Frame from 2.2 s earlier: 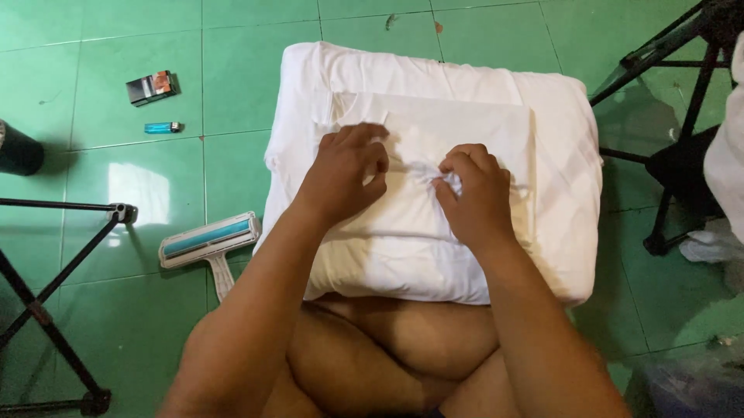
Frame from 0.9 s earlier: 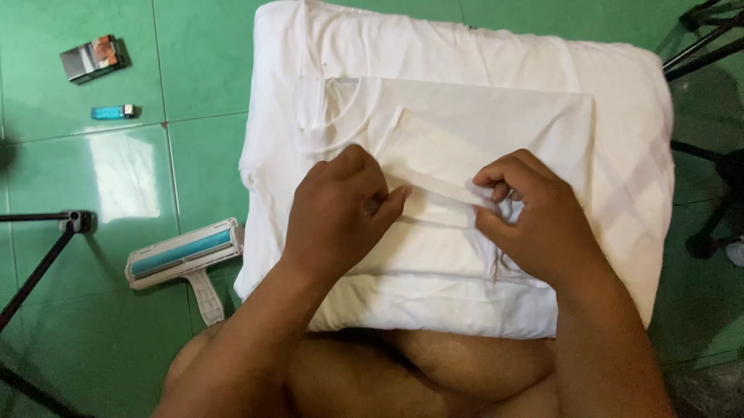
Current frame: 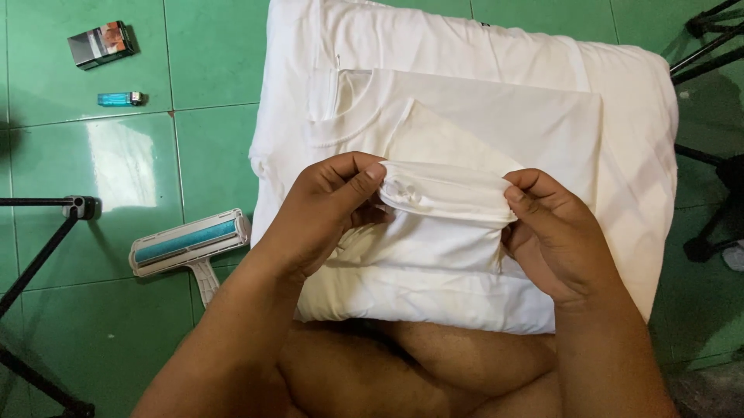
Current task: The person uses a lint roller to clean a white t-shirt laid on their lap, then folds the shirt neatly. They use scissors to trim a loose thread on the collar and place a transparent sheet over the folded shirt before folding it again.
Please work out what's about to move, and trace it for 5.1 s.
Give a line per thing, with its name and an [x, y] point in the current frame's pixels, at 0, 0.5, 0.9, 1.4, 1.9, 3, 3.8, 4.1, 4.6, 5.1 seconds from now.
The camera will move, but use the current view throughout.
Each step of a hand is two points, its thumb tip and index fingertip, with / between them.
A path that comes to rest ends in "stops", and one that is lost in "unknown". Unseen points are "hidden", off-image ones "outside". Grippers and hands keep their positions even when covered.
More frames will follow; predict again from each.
left hand: [378, 172]/[391, 177] [382, 176]/[392, 178] [403, 198]/[407, 192] [410, 153]/[412, 113] [394, 167]/[395, 151] [410, 162]/[412, 141] [338, 179]/[337, 149] [334, 179]/[330, 144] [464, 277]/[474, 224] [525, 288]/[537, 228]
right hand: [513, 195]/[505, 186] [509, 196]/[496, 181] [513, 184]/[512, 167] [505, 180]/[509, 166] [492, 203]/[498, 198] [488, 194]/[499, 185] [457, 183]/[460, 167] [460, 184]/[463, 166] [564, 169]/[597, 139] [562, 141]/[582, 139]

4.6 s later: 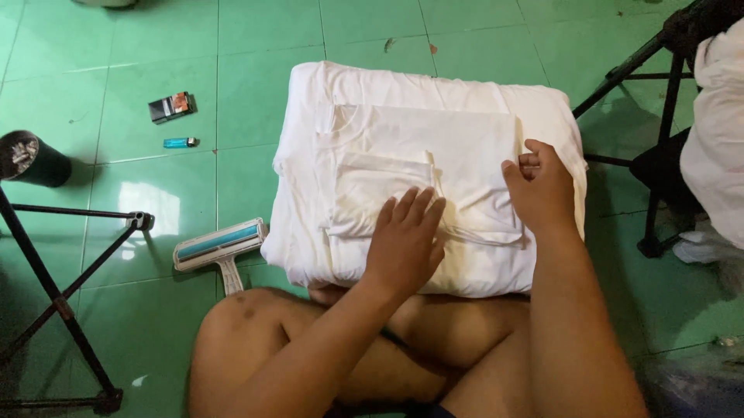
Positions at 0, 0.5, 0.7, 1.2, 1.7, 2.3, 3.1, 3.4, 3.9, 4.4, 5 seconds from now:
white t-shirt with blue print: [424, 172] [425, 172] [423, 168] [375, 183] [371, 136] [374, 142] [406, 186] [396, 180] outside outside hidden
left hand: [440, 242]/[443, 200] [488, 250]/[490, 202] [497, 232]/[498, 204] [359, 213]/[366, 216] [323, 225]/[333, 220] [321, 233]/[317, 213] [361, 180]/[348, 189] [351, 167]/[332, 160] outside outside [405, 235]/[391, 187]
right hand: [506, 164]/[527, 143] [507, 150]/[524, 151] [508, 142]/[515, 150] [351, 121]/[364, 122] [339, 205]/[342, 152] [378, 190]/[357, 159] [477, 170]/[474, 170] [472, 175]/[472, 170] [472, 188]/[464, 181] [465, 188]/[462, 181] [486, 215]/[502, 178]

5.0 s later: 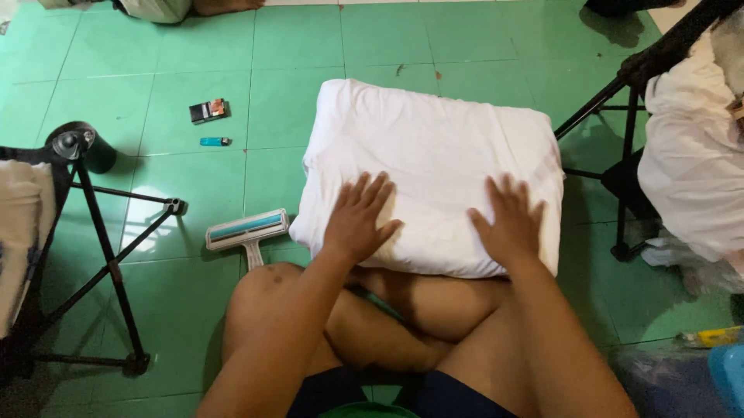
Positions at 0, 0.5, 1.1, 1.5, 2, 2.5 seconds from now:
white t-shirt with orange and purple print: [432, 180] [428, 184] [426, 184] [404, 181] [374, 194] [376, 199]
left hand: [401, 226]/[391, 186] [366, 217]/[356, 185] [366, 217]/[357, 186] [366, 218]/[358, 188] [405, 193]/[368, 169] [361, 177]/[370, 180]
right hand: [471, 213]/[484, 183] [521, 181]/[529, 174] [537, 161]/[538, 164] [446, 201]/[439, 196] [370, 307]/[362, 295] [386, 322]/[377, 308]

